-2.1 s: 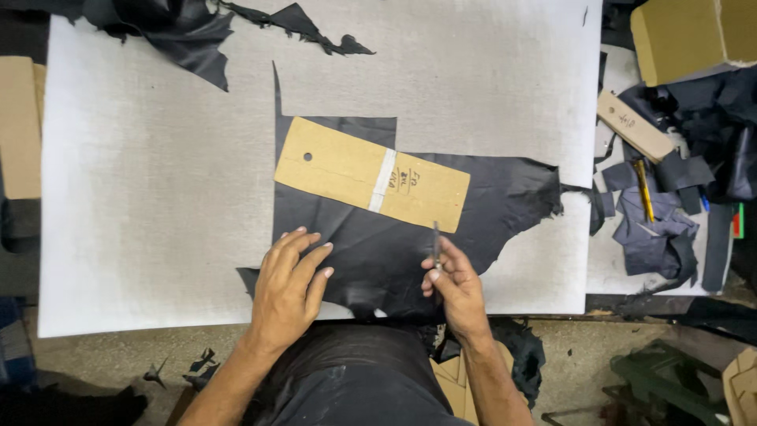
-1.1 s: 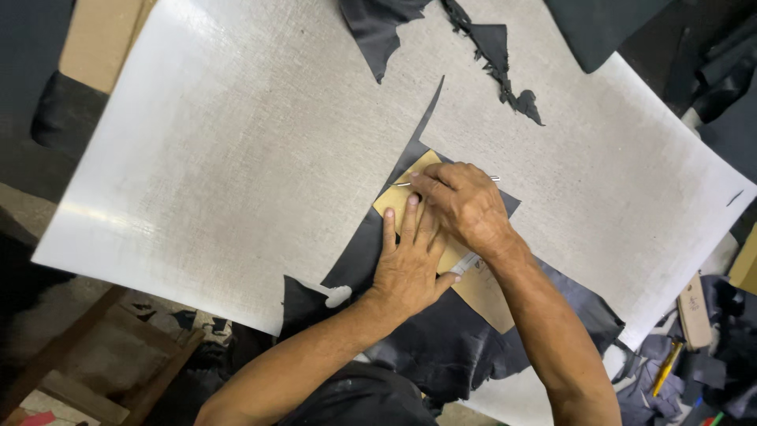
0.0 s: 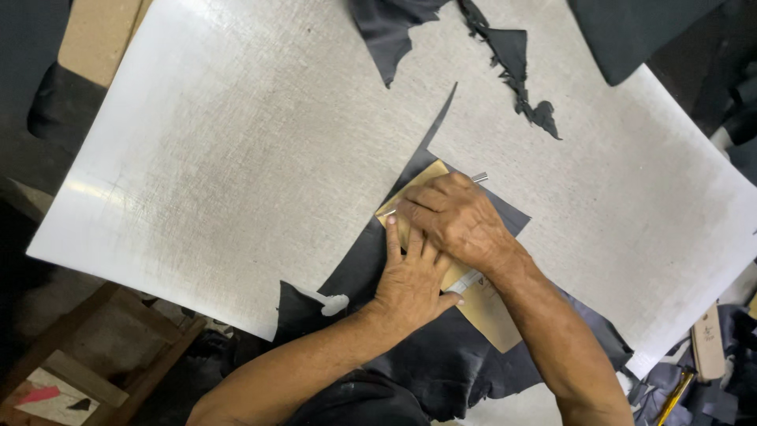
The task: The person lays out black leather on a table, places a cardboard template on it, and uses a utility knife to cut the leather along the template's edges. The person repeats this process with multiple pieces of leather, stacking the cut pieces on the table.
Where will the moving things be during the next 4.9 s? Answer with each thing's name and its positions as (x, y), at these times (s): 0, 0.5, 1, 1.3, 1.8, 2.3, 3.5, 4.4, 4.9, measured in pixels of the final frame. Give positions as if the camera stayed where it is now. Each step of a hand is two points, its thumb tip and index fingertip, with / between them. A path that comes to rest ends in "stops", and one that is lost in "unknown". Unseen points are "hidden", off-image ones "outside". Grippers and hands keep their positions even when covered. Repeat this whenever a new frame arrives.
tan cardboard template with white tape: (455, 260) (463, 256) (459, 253) (457, 254) (454, 253) (445, 249) (452, 253) (641, 181) (641, 189)
silver utility knife: (438, 195) (501, 139) (477, 204) (567, 333) (559, 342) (484, 379) (472, 333) (510, 337) (522, 342)
left hand: (461, 301)/(449, 229) (461, 303)/(455, 232) (453, 296)/(444, 223) (447, 295)/(438, 215) (483, 332)/(520, 305) (486, 337)/(523, 310) (391, 191)/(453, 220) (568, 222)/(594, 210) (438, 312)/(460, 267)
right hand: (413, 220)/(404, 205) (462, 171)/(455, 155) (467, 220)/(470, 191) (541, 321)/(546, 296) (543, 338)/(549, 321) (477, 374)/(486, 366) (443, 336)/(452, 305) (492, 330)/(511, 328) (503, 330)/(504, 329)

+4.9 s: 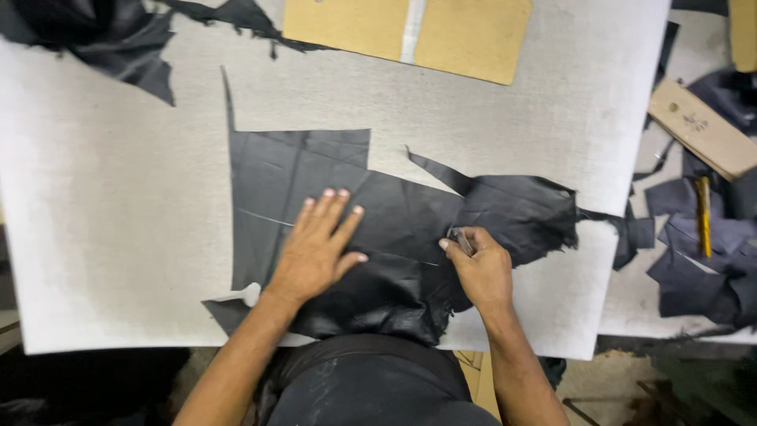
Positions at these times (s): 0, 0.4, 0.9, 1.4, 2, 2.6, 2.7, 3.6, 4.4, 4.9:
silver utility knife: (462, 241) (490, 233) (500, 230) (504, 233) (573, 200) (614, 227) (601, 237) stops
ragged black leather piece: (384, 278) (384, 278) (384, 278) (384, 278) (382, 283) (387, 257) (383, 258) (395, 255) (411, 254) (410, 256)
rectangular black leather panel: (349, 201) (349, 201) (344, 207) (513, 57) (460, 97) stops
left hand: (364, 255)/(358, 205) (422, 254)/(409, 188) (399, 218)/(407, 185) outside (249, 229)/(233, 227) (264, 199)/(249, 193) (264, 200)/(249, 191) (428, 310)/(436, 250) (367, 273)/(333, 220) (328, 279)/(292, 228)
right hand: (445, 240)/(454, 239) (462, 229)/(461, 225) (472, 224)/(469, 218) (475, 228)/(472, 220) (551, 207)/(565, 210) (585, 236)/(614, 228) (540, 263)/(551, 265) (480, 304)/(485, 299) (502, 244)/(512, 251) (504, 254)/(521, 253)

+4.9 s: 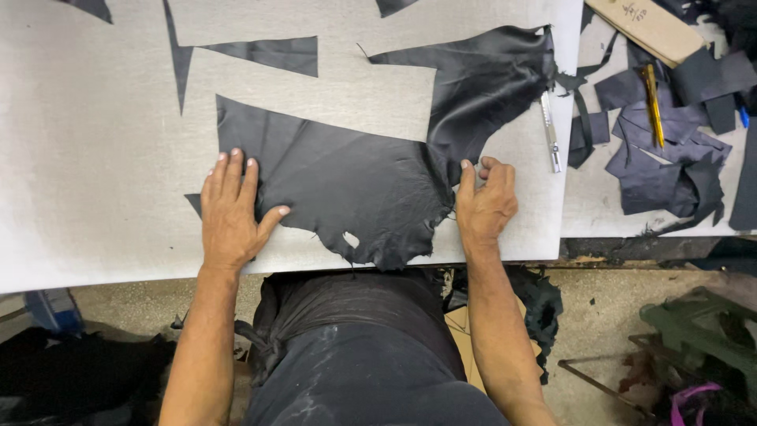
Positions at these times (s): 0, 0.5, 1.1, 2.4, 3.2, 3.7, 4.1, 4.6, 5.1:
ragged black leather piece: (373, 178) (371, 178) (626, 40) outside stops
black leather offcut with frayed edge: hidden outside outside (126, 206) (267, 177) (245, 168) (154, 170) hidden hidden
large black leather hide with holes: (85, 8) (85, 8) (85, 8) (85, 8) (85, 8) (85, 8) (85, 8) (85, 8) outside
left hand: (292, 207)/(251, 160) (252, 177)/(240, 182) (356, 95)/(361, 82) (0, 227)/outside (101, 106)/(90, 87) (242, 185)/(259, 149) (4, 123)/(10, 99) (34, 32)/outside (64, 23)/outside
right hand: (466, 167)/(482, 164) (456, 151)/(466, 158) (655, 60)/(676, 44) (285, 213)/(273, 204) (451, 174)/(471, 176) (271, 170)/(285, 160) (190, 222)/(178, 204) (233, 188)/(229, 181) (334, 132)/(343, 102)

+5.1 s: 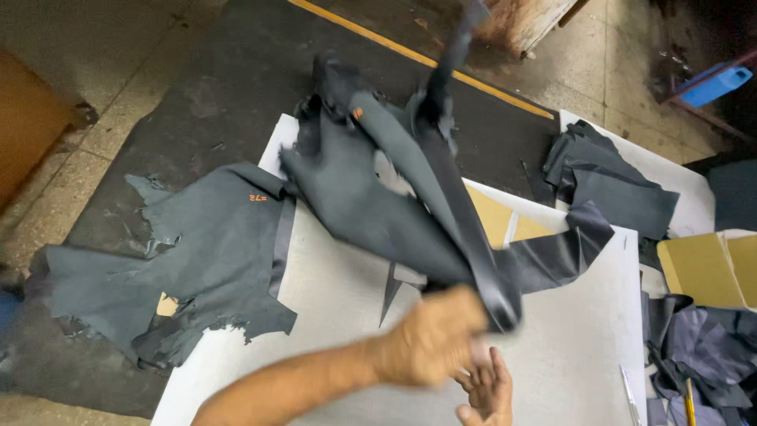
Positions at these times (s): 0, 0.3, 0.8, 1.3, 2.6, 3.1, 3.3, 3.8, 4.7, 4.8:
large black leather hide with holes: (402, 195) (430, 301) (434, 294) (371, 369) (446, 359) (391, 380) (395, 385) (389, 362) (389, 398) (387, 399)
left hand: (475, 350)/(478, 326) outside/(458, 411) (397, 279)/(391, 263) outside unknown
right hand: (469, 372)/(475, 346) outside/(499, 412) outside outside outside outside outside outside outside outside

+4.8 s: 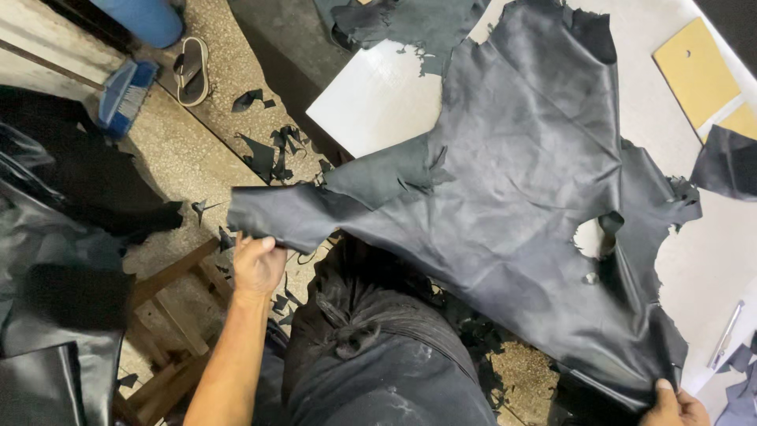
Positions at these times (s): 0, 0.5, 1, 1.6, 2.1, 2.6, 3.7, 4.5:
large black leather hide with holes: (520, 201) (504, 194) (484, 205) (502, 213) (441, 230) (599, 246) (573, 286) (498, 321)
left hand: (272, 228)/(274, 199) (293, 218)/(285, 214) (306, 235)/(300, 230) (412, 214)/(399, 198) (263, 204)/(235, 211) outside (436, 255)/(426, 230) (342, 200)/(333, 196)
right hand: (651, 360)/(649, 361) (621, 385)/(624, 391) (555, 393)/(557, 402) (553, 323)/(552, 317) (504, 232)/(498, 222) outside (671, 230)/(723, 204) outside/(702, 421)

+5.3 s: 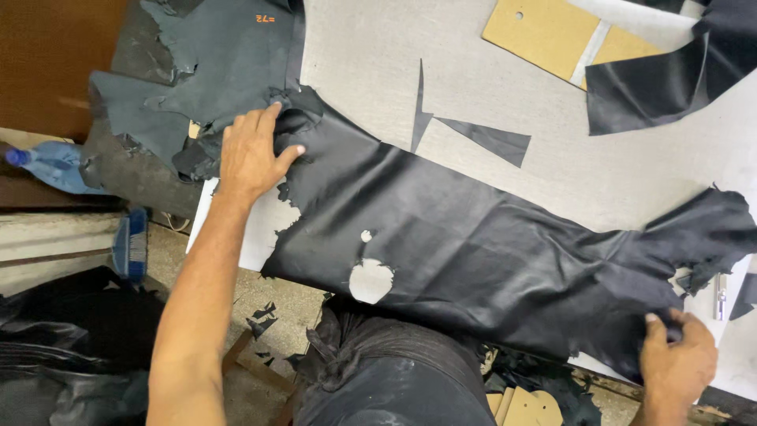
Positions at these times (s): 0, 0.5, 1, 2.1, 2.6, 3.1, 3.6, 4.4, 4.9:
tan cardboard template with white tape: (570, 35) (570, 35) (570, 35) (570, 35) (570, 35) (473, 54) (391, 71) (512, 239) (453, 220)
large black leather hide with holes: (473, 254) (446, 239) (454, 248) (486, 235) (559, 207) (556, 250) (497, 257) (483, 273) (483, 273)
left hand: (300, 141)/(277, 103) (313, 128)/(290, 133) (352, 179)/(325, 134) (542, 318)/(552, 280) (609, 274)/(647, 237) unknown
right hand: (654, 317)/(676, 317) (658, 320)/(698, 331) (610, 329)/(619, 339) (577, 314)/(575, 308) outside (603, 338)/(610, 332) (600, 329)/(611, 328) (561, 290)/(578, 270) (504, 342)/(506, 324)

